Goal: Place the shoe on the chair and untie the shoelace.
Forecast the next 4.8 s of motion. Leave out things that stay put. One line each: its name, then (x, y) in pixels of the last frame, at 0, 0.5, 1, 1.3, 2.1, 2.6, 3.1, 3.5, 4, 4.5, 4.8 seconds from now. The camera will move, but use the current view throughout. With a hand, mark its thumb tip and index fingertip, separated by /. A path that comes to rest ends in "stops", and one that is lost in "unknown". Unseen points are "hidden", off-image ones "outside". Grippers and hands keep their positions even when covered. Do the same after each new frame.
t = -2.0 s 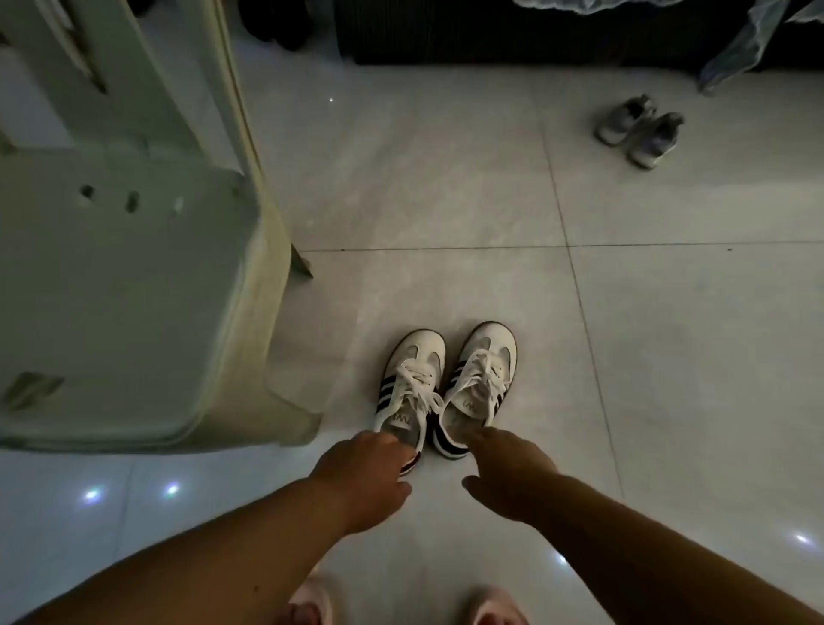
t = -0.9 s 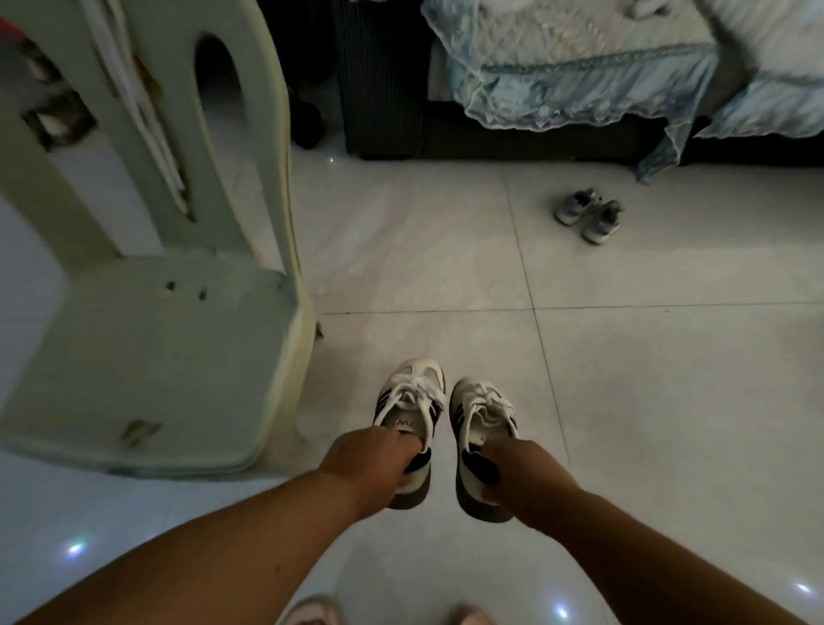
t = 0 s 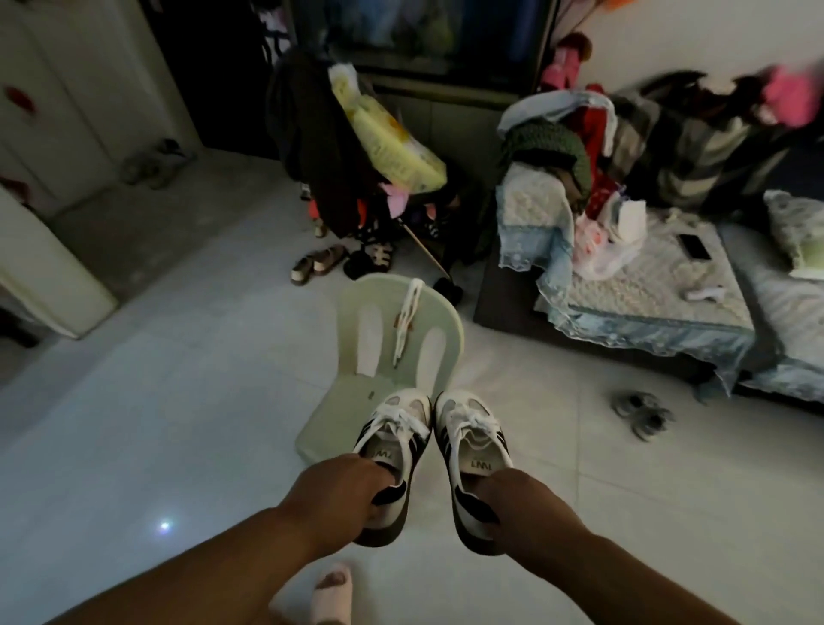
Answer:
white sneaker with black stripes: (393, 451) (320, 370) (328, 369) (338, 383) (359, 409) (359, 409) (366, 413) (368, 417) (345, 467) (334, 482) (322, 488)
white sneaker with black stripes: (474, 461) (376, 385) (374, 386) (376, 400) (385, 423) (379, 423) (390, 430) (387, 437) (360, 494) (344, 516) (333, 522)
white shoelace: (472, 425) (391, 369) (392, 374) (395, 392) (407, 416) (400, 412) (400, 476) stops
left hand: (385, 493)/(397, 474) (304, 389)/(310, 388) (309, 384)/(319, 386) (325, 399)/(332, 401) (338, 439)/(343, 444) (346, 444)/(346, 436) (342, 414)/(331, 391) (345, 422)/(332, 392) (313, 475)/(313, 432) (302, 495)/(302, 452) (297, 501)/(307, 464)
right hand: (465, 500)/(481, 506) (357, 412)/(364, 413) (349, 410)/(357, 409) (351, 422)/(357, 419) (357, 458)/(361, 452) (352, 442)/(364, 449) (387, 433)/(424, 448) (376, 439)/(418, 450) (343, 499)/(392, 513) (323, 524)/(372, 534) (322, 528)/(349, 518)

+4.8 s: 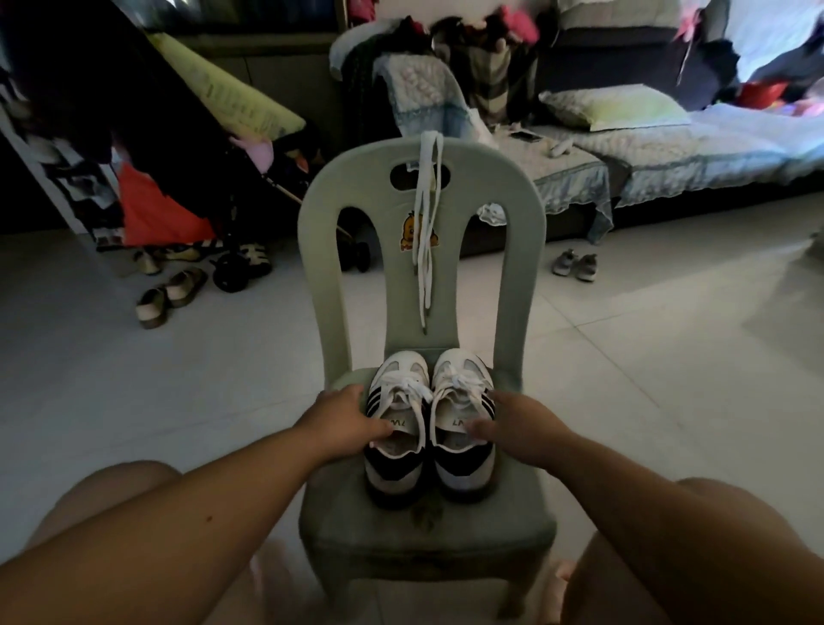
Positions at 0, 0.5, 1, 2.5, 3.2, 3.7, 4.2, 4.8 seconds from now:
white sneaker with black stripes: (398, 423) (399, 431) (397, 433) (351, 420) (341, 394) stops
white shoelace: (461, 385) (464, 394) (460, 406) (471, 397) (472, 394) (476, 392) (468, 403) (474, 407)
left hand: (396, 421)/(366, 382) (424, 418)/(417, 360) (408, 398)/(443, 383) (342, 385)/(381, 374) (471, 386)/(485, 357) (475, 366)/(477, 368) (463, 363)/(465, 353) (468, 375)/(462, 364)
right hand: (461, 424)/(478, 400) (449, 414)/(461, 356) (463, 398)/(456, 383) (471, 397)/(465, 388) (471, 373)/(474, 383) (473, 348)/(476, 344) (461, 372)/(464, 380) (457, 356)/(459, 365)

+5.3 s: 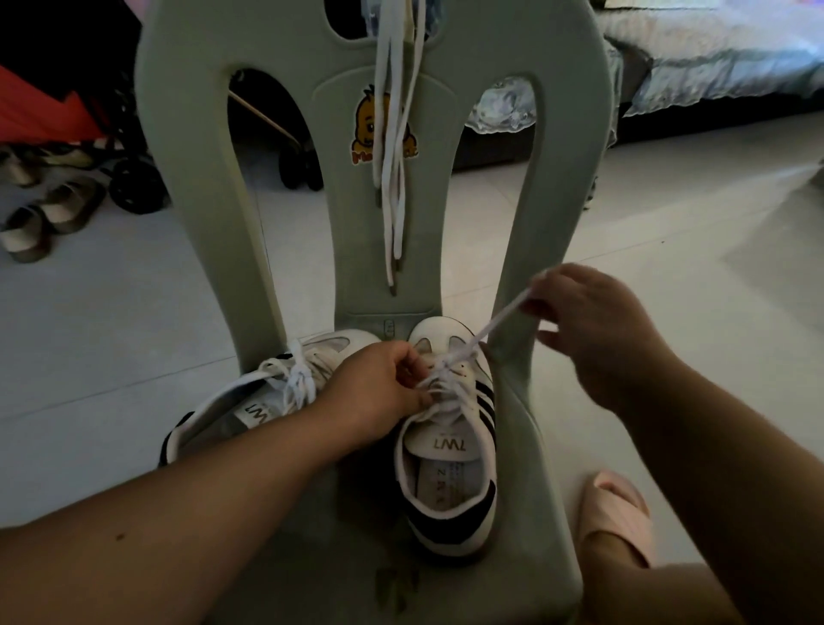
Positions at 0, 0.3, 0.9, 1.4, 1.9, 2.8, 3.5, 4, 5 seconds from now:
white sneaker with black stripes: (445, 438) (449, 438) (448, 439) (446, 439) (448, 440) (448, 440) (454, 432) (427, 418) (429, 419)
white shoelace: (457, 363) (466, 365) (460, 367) (464, 369) (472, 381) (459, 396) (441, 389) (449, 360) (486, 374)
left hand: (439, 394)/(430, 376) (449, 387)/(448, 383) (448, 367)/(452, 374) (440, 380)/(435, 392) (444, 367)/(443, 377) (369, 355)/(362, 319) (435, 390)/(417, 413) (412, 348)/(407, 359) (416, 355)/(408, 365)
right hand: (524, 287)/(507, 291) (527, 258)/(506, 267) (460, 377)/(461, 386) (598, 280)/(602, 276) (556, 301)/(549, 302) (538, 376)/(541, 402) (448, 395)/(434, 377) (477, 358)/(486, 376) (572, 320)/(558, 329)

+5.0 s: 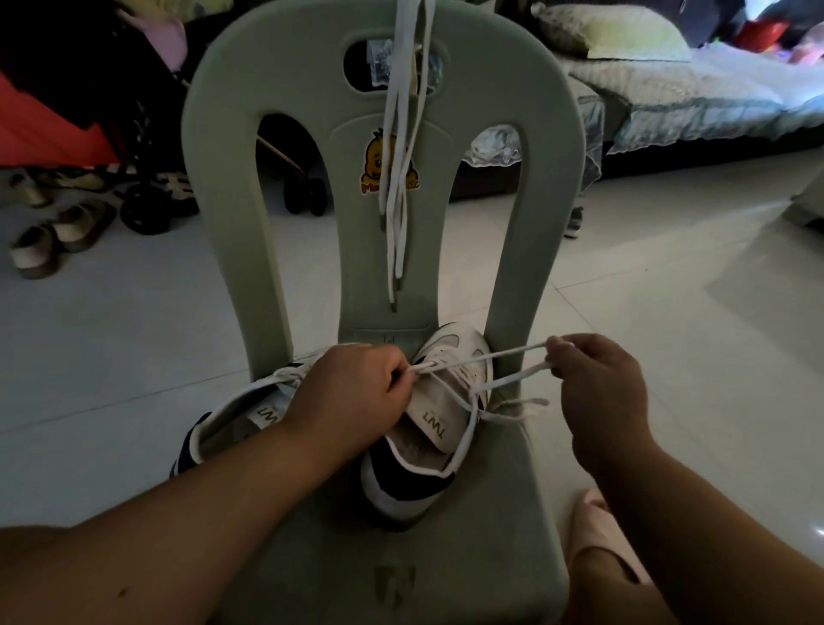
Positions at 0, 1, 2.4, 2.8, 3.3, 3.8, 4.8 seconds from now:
white sneaker with black stripes: (427, 423) (444, 451) (457, 469) (468, 455) (460, 473) (456, 466) (443, 451)
white shoelace: (479, 380) (475, 395) (479, 408) (460, 385) (483, 407) (418, 417) (430, 401)
left hand: (417, 362)/(409, 372) (427, 414)/(444, 382) (488, 433)/(471, 435) (415, 339)/(432, 362) (498, 418)/(483, 424) (405, 313)/(418, 329) (422, 416)/(408, 431)
right hand: (555, 332)/(543, 340) (492, 371)/(496, 378) (471, 417)/(496, 449) (495, 414)/(509, 443) (480, 425)/(500, 457) (487, 432)/(495, 453) (444, 388)/(432, 384)

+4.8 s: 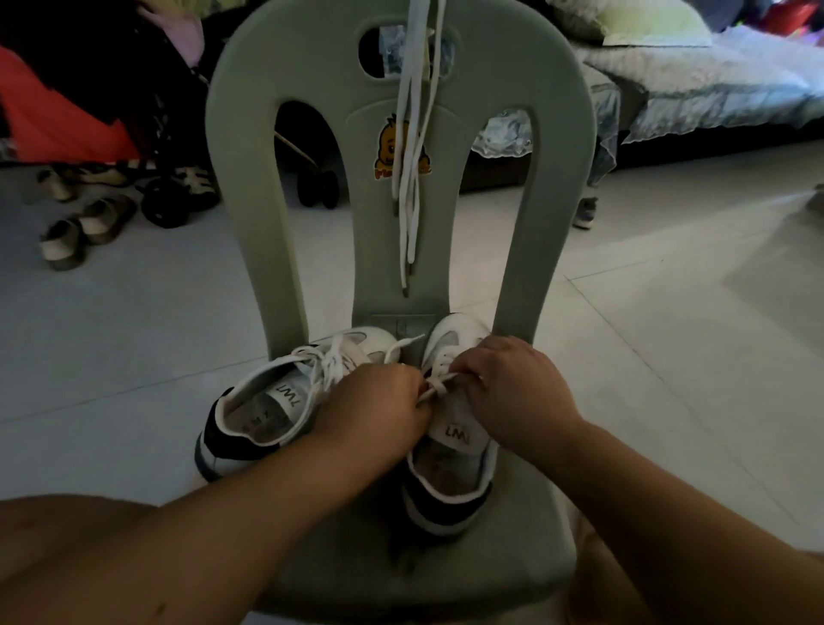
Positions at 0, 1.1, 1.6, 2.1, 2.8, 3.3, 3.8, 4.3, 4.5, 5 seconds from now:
white sneaker with black stripes: (453, 428) (436, 407) (437, 404) (441, 410) (442, 413) (439, 416) (437, 414) (451, 430) (462, 445) (472, 448)
white shoelace: (440, 379) (460, 378) (448, 382) (476, 369) (475, 371) (463, 376) (474, 379) (465, 376) (477, 385) (482, 382)
left hand: (433, 392)/(419, 407) (422, 353)/(424, 355) (431, 359)/(437, 358) (437, 365)/(437, 370) (436, 377)/(433, 384) (442, 380)/(437, 386) (426, 371)/(430, 370) (433, 378)/(439, 379) (442, 394)/(455, 384) (492, 411)/(467, 430)
right hand: (454, 366)/(442, 363) (473, 415)/(460, 440) (437, 352)/(435, 347) (521, 330)/(516, 325) (536, 315)/(535, 319) (458, 361)/(457, 364) (494, 349)/(501, 360) (482, 386)/(501, 410) (499, 387)/(488, 376) (496, 364)/(517, 378)

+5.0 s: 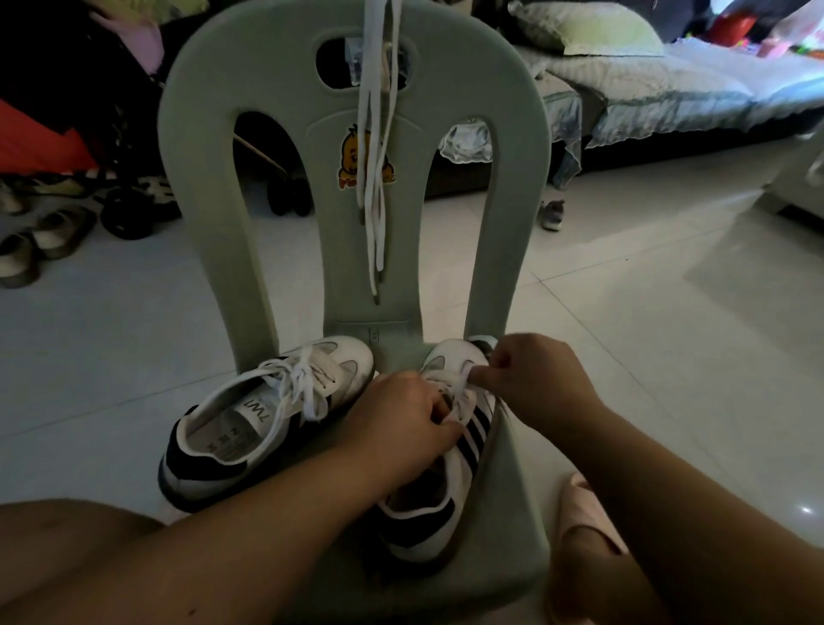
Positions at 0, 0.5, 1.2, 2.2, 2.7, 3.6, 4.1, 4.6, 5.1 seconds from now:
white sneaker with black stripes: (444, 454) (439, 454) (419, 433) (422, 430) (424, 427) (433, 438) (411, 439) (424, 453) (415, 445)
white shoelace: (452, 387) (447, 389) (443, 378) (449, 375) (459, 364) (467, 399) (429, 387) (425, 390) (412, 380)
left hand: (463, 415)/(439, 435) (459, 401)/(444, 415) (429, 382)/(422, 395) (427, 380)/(425, 391) (414, 374)/(417, 382) (461, 414)/(460, 417) (398, 377)/(403, 385) (412, 401)/(410, 383) (416, 389)/(409, 389)
right hand: (465, 368)/(486, 381) (451, 393)/(454, 410) (463, 359)/(465, 366) (452, 385)/(440, 341) (504, 331)/(502, 323) (482, 383)/(493, 397) (448, 390)/(437, 392) (418, 413)/(438, 390) (409, 375)/(404, 370)

